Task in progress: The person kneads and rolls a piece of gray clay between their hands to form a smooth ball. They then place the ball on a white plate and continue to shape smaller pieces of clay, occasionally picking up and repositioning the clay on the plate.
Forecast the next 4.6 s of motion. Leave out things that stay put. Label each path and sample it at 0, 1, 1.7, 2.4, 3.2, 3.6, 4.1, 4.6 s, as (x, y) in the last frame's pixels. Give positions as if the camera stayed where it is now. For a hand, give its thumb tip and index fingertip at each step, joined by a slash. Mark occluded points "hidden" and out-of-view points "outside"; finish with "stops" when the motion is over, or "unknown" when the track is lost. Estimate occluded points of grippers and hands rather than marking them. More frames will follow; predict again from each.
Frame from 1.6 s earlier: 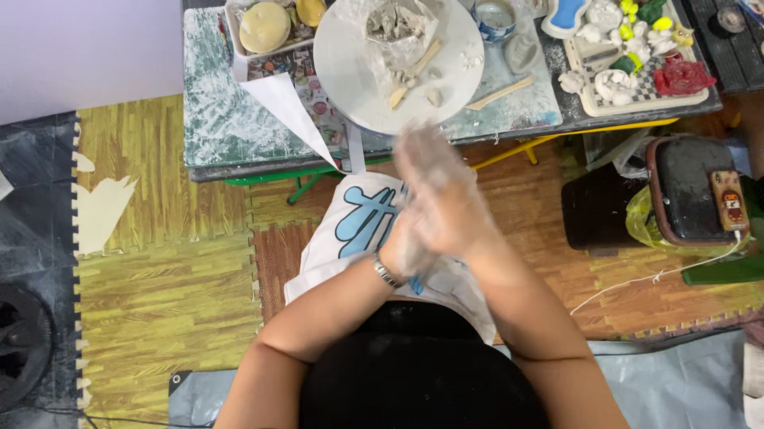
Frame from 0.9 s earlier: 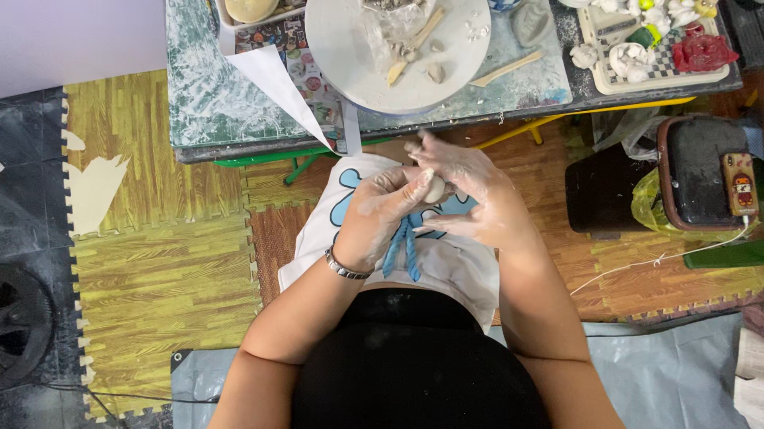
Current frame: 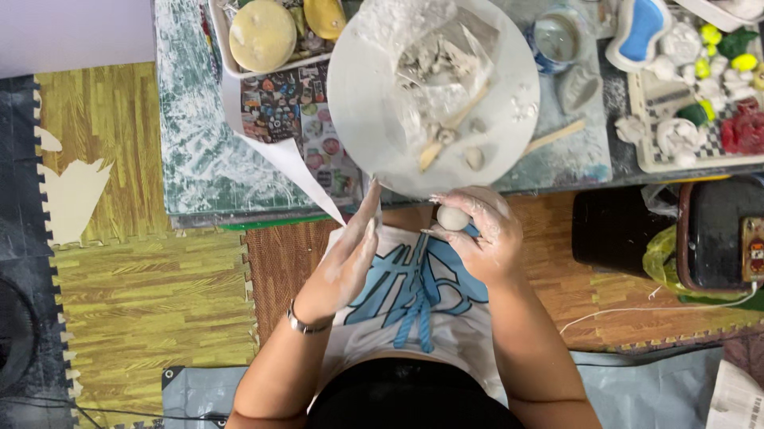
smooth gray clay ball: (452, 217) (399, 136) (432, 134) (434, 126) stops
small rough gray clay lump: (474, 157) (474, 157) (474, 157) (474, 157) (573, 194) (570, 187) hidden hidden
round white turntable plate: (433, 94) (433, 94) (472, 102) stops
left hand: (373, 228)/(371, 184) (370, 205)/(361, 192) (386, 189)/(357, 149) (374, 190)/(347, 153) (448, 210)/(437, 153) (437, 204)/(421, 153) (498, 239)/(491, 195) (493, 239)/(490, 213)
right hand: (436, 227)/(445, 196) (409, 191)/(403, 151) (440, 193)/(442, 150) (463, 205)/(472, 183) (546, 187)/(573, 197) (548, 187)/(567, 194) (502, 225)/(493, 238) (512, 224)/(483, 240)

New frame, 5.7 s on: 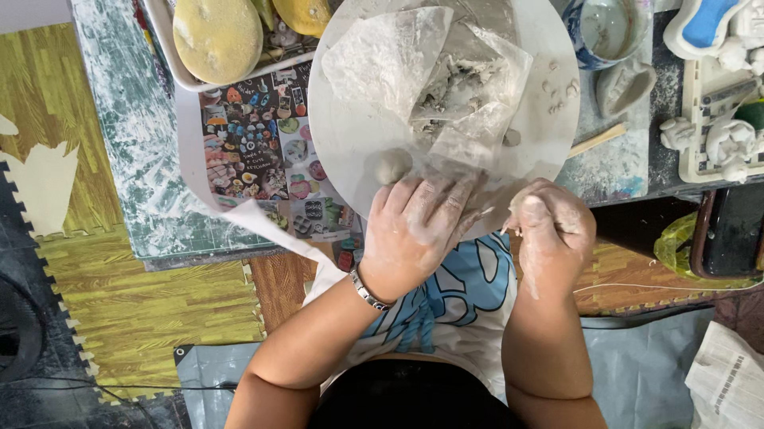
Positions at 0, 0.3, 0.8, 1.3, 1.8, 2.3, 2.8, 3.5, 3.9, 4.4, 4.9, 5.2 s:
small rough gray clay lump: hidden hidden hidden hidden (457, 194) (445, 194) (431, 194) hidden hidden hidden hidden hidden
left hand: (475, 218)/(471, 174) (468, 235)/(472, 189) (463, 243)/(466, 205) (452, 247)/(437, 223) (436, 214)/(445, 182) (462, 284)/(470, 243) (420, 279)/(424, 254) (400, 253)/(398, 242) (413, 219)/(407, 235) (461, 238)/(459, 195) (453, 229)/(444, 199) (460, 235)/(448, 203)
right hand: (522, 198)/(513, 218) (488, 199)/(493, 213) (469, 228)/(452, 222) (470, 222)/(449, 226) (520, 183)/(496, 181) (457, 264)/(430, 236) (473, 242)/(462, 215) (426, 202)/(434, 186) (487, 192)/(492, 189) (465, 197)/(464, 208) (461, 201)/(453, 214) (466, 207)/(453, 199)

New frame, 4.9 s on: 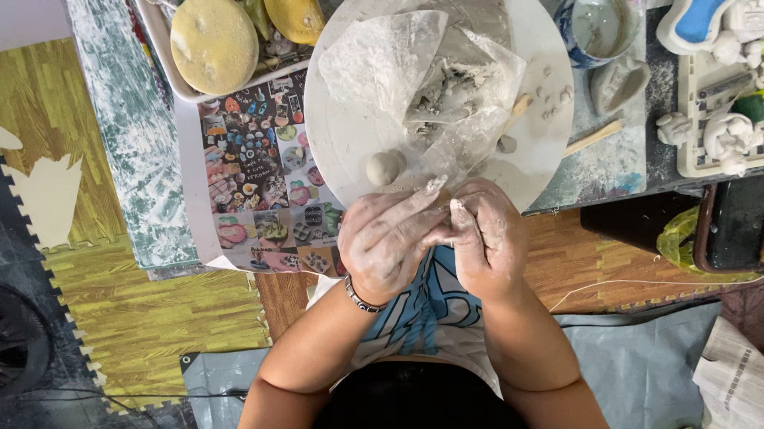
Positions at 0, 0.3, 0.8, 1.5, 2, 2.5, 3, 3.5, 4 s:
left hand: (450, 234)/(440, 204) (457, 240)/(444, 208) (431, 207)/(430, 179) (427, 244)/(432, 252) (420, 227)/(436, 227) (429, 244)/(428, 246) (404, 215)/(430, 222) (406, 227)/(424, 228) (426, 250)/(440, 256)
right hand: (458, 206)/(450, 219) (463, 211)/(450, 204) (496, 187)/(496, 187) (439, 248)/(452, 229) (418, 268)/(450, 198) (415, 260)/(411, 216) (412, 243)/(404, 196) (412, 256)/(422, 203) (418, 257)/(421, 234)

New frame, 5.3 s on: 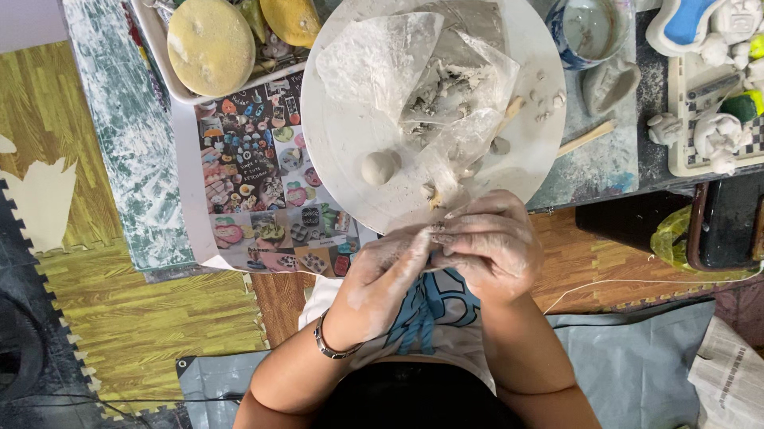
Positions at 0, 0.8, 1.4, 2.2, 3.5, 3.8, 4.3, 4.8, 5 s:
left hand: (415, 243)/(439, 246) (400, 236)/(429, 223) (373, 222)/(404, 213) (360, 223)/(380, 206) (287, 223)/(317, 138) (267, 238)/(290, 139) (248, 231)/(280, 139) (244, 229)/(277, 140) (250, 225)/(284, 140)
right hand: (427, 261)/(447, 241) (474, 233)/(477, 228) (450, 231)/(447, 218) (432, 250)/(457, 244) (400, 288)/(383, 236) (413, 312)/(383, 258) (409, 332)/(383, 263) (393, 321)/(371, 267) (389, 328)/(365, 276)

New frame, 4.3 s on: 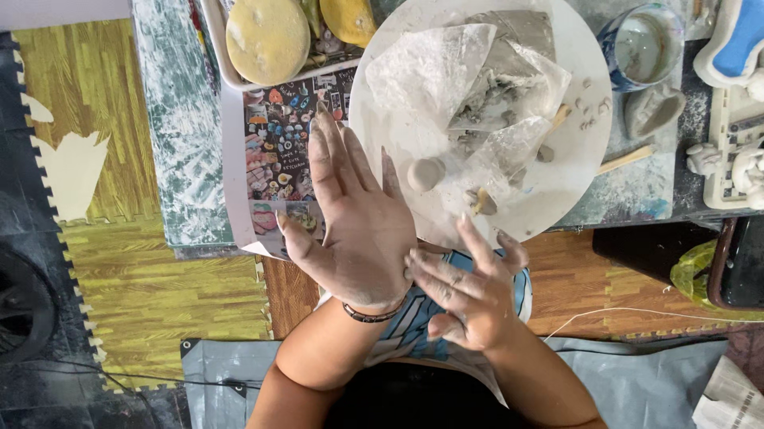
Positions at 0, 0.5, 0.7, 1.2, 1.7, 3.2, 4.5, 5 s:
smooth gray clay ball: (423, 175) (423, 175) (423, 175) (423, 175) (423, 175) (423, 175) (411, 230) (443, 245)
tiny gray clay piece: (408, 273) hidden hidden hidden hidden hidden hidden (455, 259)
left hand: (288, 217)/(326, 130) (282, 214)/(321, 130) (288, 211)/(327, 131) (328, 234)/(358, 149) (337, 251)/(371, 154) (321, 250)/(359, 151) (428, 264)/(414, 202) (442, 275)/(456, 220)
right hand: (434, 334)/(409, 263) (417, 321)/(397, 266) (413, 329)/(391, 274) (441, 311)/(419, 255) (438, 307)/(422, 254) (413, 283)/(409, 250) (465, 244)/(475, 235) (448, 267)/(468, 249)

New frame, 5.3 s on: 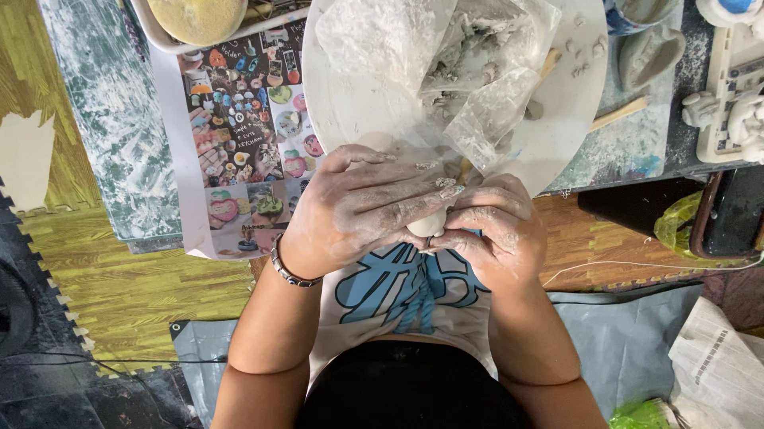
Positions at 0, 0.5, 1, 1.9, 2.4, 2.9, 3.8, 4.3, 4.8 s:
smooth gray clay ball: (426, 219) (427, 220) (428, 223) (423, 226) (442, 227) (432, 221) (425, 246) (436, 239) (427, 232)
left hand: (424, 247)/(439, 195) (430, 253)/(442, 194) (428, 257)/(438, 199) (420, 277)/(429, 192) (444, 253)/(451, 199) (447, 263)/(443, 187) (440, 289)/(438, 207) (446, 284)/(447, 197) (427, 277)/(439, 183)
right hand: (429, 241)/(447, 219) (437, 232)/(452, 216) (438, 235)/(455, 216) (428, 262)/(453, 225) (444, 238)/(452, 238) (436, 238)/(454, 220) (489, 271)/(472, 196) (446, 251)/(448, 177) (458, 259)/(451, 173)

